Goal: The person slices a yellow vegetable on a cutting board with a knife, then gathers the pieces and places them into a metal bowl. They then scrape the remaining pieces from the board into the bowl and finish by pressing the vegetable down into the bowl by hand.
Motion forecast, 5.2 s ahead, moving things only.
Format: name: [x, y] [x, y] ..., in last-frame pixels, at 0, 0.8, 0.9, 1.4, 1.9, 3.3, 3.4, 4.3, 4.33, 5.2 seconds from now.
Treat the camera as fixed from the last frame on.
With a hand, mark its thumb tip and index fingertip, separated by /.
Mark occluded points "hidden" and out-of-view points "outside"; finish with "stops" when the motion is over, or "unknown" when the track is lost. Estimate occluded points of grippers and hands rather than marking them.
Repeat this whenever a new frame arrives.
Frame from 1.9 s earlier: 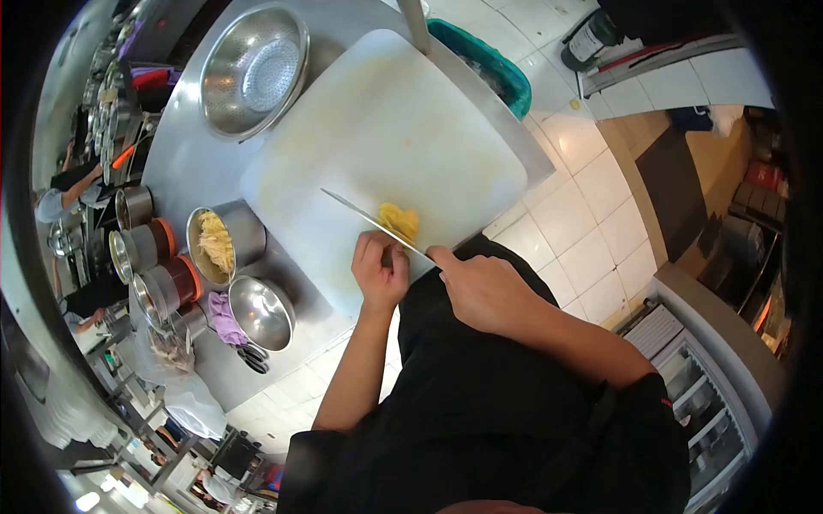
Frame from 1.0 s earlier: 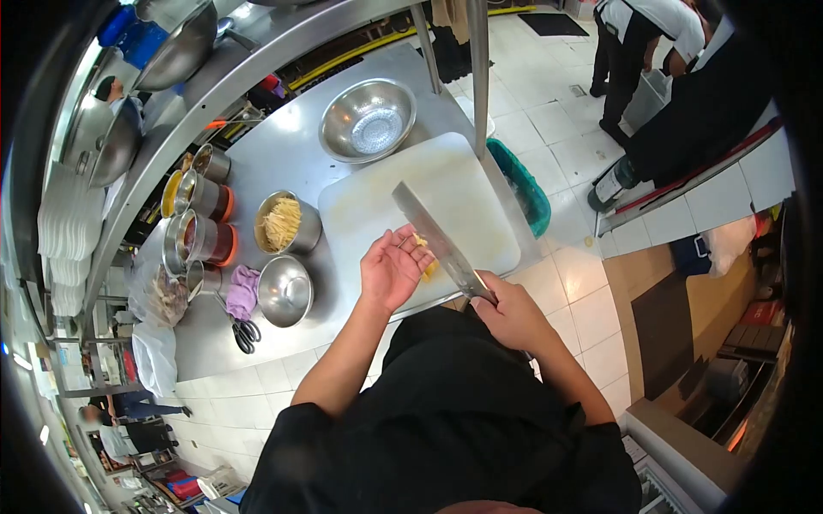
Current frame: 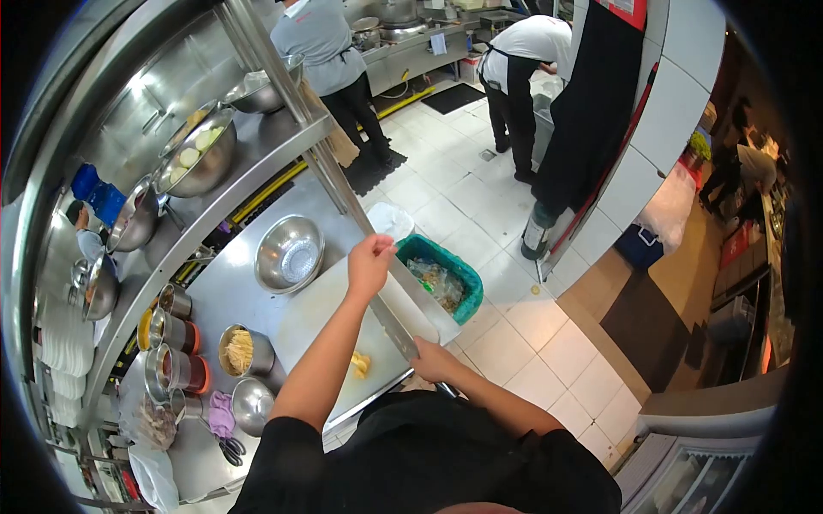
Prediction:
kitchen knife: [399, 335] [393, 332] [392, 331] [392, 330] [384, 327] [387, 327] [382, 331] [351, 366] stops
left hand: [390, 246]/[388, 240] [357, 374]/[344, 358] [359, 374]/[348, 360] [361, 376]/[353, 367] [365, 376]/[355, 367] [360, 375]/[355, 368] [360, 375]/[355, 368] [360, 380]/[357, 374] stops
right hand: [412, 355]/[413, 342] [414, 356]/[416, 344] [414, 356]/[415, 343] [416, 355]/[416, 340] [410, 364]/[408, 344] [405, 357]/[411, 343] [400, 358]/[406, 348] [390, 399]/[384, 384] stops

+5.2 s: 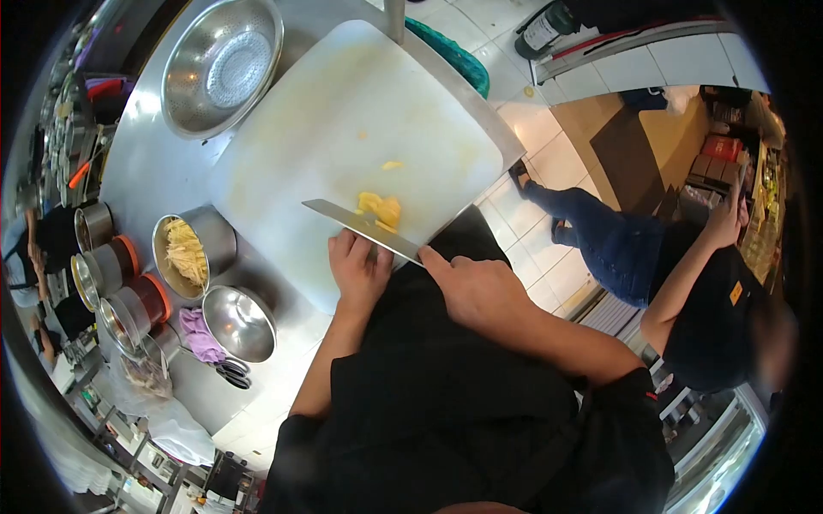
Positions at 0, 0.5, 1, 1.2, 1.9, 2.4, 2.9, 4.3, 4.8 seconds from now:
kitchen knife: [373, 231] [371, 230] [357, 217] [356, 211] [370, 233] [359, 221] [355, 224] [374, 228] [376, 226]
left hand: [384, 237]/[379, 226] [385, 240]/[378, 227] [378, 237]/[376, 233] [378, 236]/[377, 231] [380, 239]/[375, 229] [374, 238]/[371, 235] [375, 234]/[369, 231] [378, 228]/[371, 210] [375, 228]/[371, 215]
right hand: [447, 276]/[436, 252] [443, 279]/[437, 259] [430, 258]/[416, 232] [432, 250]/[416, 227] [442, 278]/[435, 256] [431, 265]/[418, 245] [431, 261]/[415, 239] [457, 272]/[436, 243] [457, 272]/[438, 243]

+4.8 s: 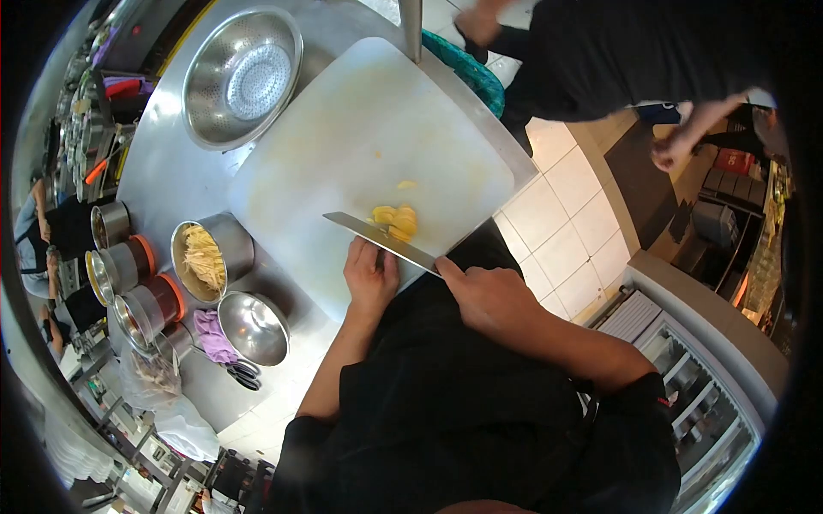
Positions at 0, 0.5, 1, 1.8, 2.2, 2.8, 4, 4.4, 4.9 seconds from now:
kitchen knife: [390, 243] [381, 224] [379, 233] [374, 227] [377, 226] [374, 223] [376, 221] [389, 202] [414, 156]
right hand: [466, 289]/[448, 261] [452, 261]/[438, 242] [458, 277]/[441, 252] [446, 269]/[427, 243] [452, 267]/[435, 244] [440, 254]/[425, 234] [437, 255]/[424, 235] [447, 244]/[438, 220] [473, 194]/[457, 168]

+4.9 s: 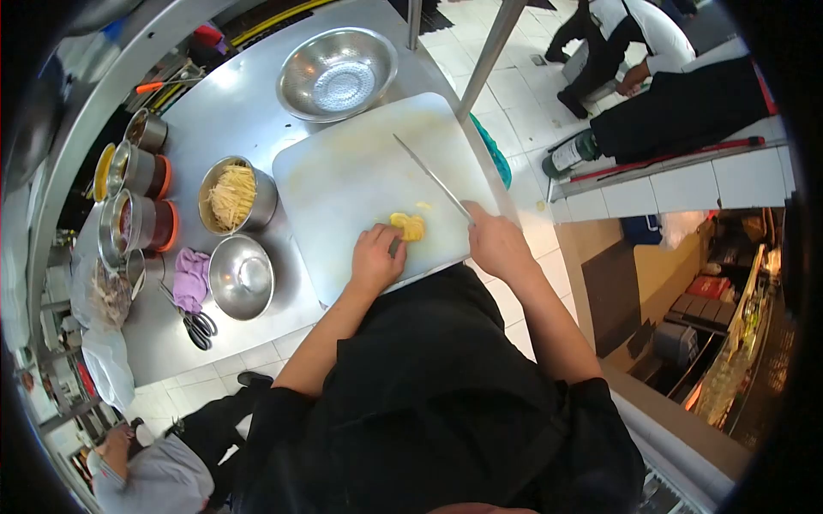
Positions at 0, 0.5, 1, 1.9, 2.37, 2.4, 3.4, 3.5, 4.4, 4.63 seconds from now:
kitchen knife: [440, 184] [423, 181] [427, 175] [407, 200] [383, 201] [383, 202] [373, 200] stops
left hand: [399, 242]/[398, 232] [415, 236]/[389, 212] [413, 230]/[398, 205] [399, 239]/[398, 227] [398, 233]/[396, 225] stops
right hand: [473, 224]/[467, 203] [459, 217]/[448, 191] [459, 205]/[448, 181] [452, 218]/[445, 205] [436, 217]/[432, 206] [437, 218]/[432, 206] [430, 215]/[421, 205] stops

